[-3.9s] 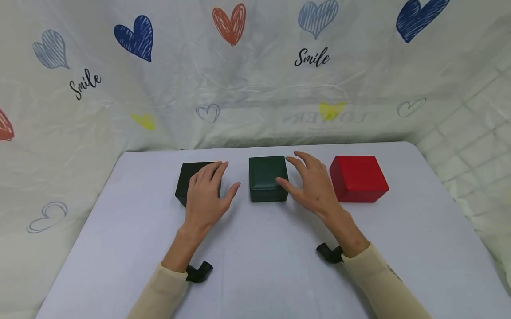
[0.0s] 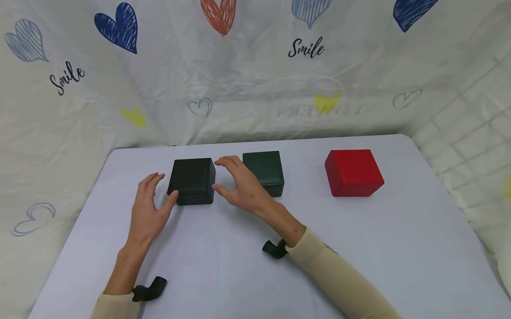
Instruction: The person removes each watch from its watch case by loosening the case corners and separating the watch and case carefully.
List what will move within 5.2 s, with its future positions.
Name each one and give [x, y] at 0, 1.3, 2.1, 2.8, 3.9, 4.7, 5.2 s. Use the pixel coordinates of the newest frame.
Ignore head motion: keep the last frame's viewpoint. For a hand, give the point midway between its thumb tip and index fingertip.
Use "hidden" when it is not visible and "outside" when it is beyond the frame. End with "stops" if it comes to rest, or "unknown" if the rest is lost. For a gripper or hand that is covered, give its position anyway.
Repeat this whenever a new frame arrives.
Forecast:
left hand: [176, 184] [180, 191] [185, 189] stops
right hand: [221, 175] [206, 183] [205, 182] [206, 183] [204, 176] [202, 171] [201, 167]

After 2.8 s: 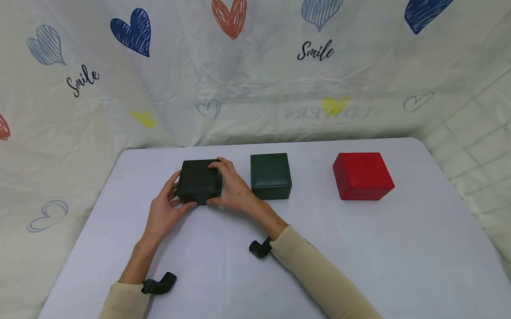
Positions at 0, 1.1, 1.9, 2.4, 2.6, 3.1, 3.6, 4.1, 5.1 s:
right hand: [214, 184] [212, 177] [211, 172] [210, 168] [210, 167] [211, 163] [212, 161] [212, 156] [215, 147]

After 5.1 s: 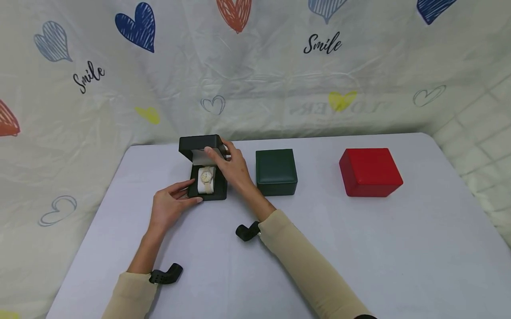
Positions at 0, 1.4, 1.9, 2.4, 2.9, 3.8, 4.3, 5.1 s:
right hand: [220, 144] [226, 143] [226, 144] [224, 157] [208, 176] [209, 179] [208, 175] [210, 172]

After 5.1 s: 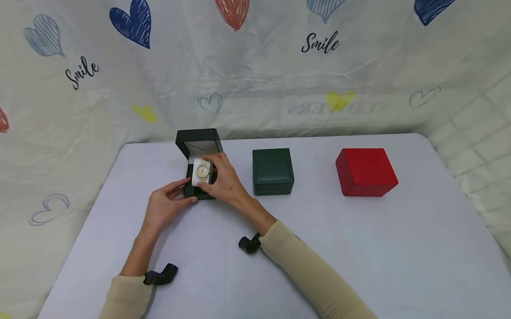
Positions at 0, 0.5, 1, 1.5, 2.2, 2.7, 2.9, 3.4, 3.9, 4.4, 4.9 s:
white watch cushion: [201, 172] [204, 170] [206, 172] [205, 173] [202, 175] [202, 177] [201, 176] [201, 177] [202, 179] [203, 182] [204, 183]
left hand: [199, 189] [197, 186] [193, 182] [193, 173] [199, 171] [200, 172] [200, 171] [199, 172] [200, 175] [200, 177] [203, 178]
right hand: [206, 171] [210, 168] [212, 169] [211, 170] [209, 173] [208, 175] [208, 176] [206, 178] [206, 179] [209, 181] [207, 184]

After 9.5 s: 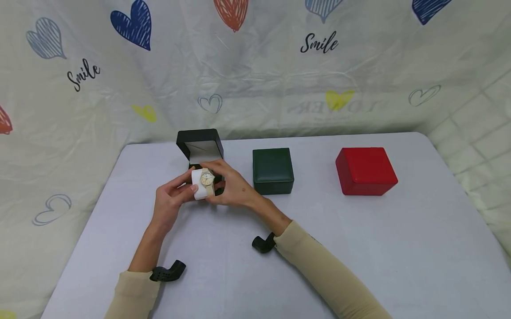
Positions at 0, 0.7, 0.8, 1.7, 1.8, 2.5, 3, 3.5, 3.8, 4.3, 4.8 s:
gold wristwatch: [207, 179] [208, 180] [208, 179] [209, 181] [209, 180] [210, 178] [209, 179] [211, 177] [212, 175] [213, 173] [214, 169]
right hand: [208, 182] [211, 181] [210, 182] [210, 185] [210, 185] [210, 183] [210, 183] [211, 181] [212, 180] [213, 177] [214, 172]

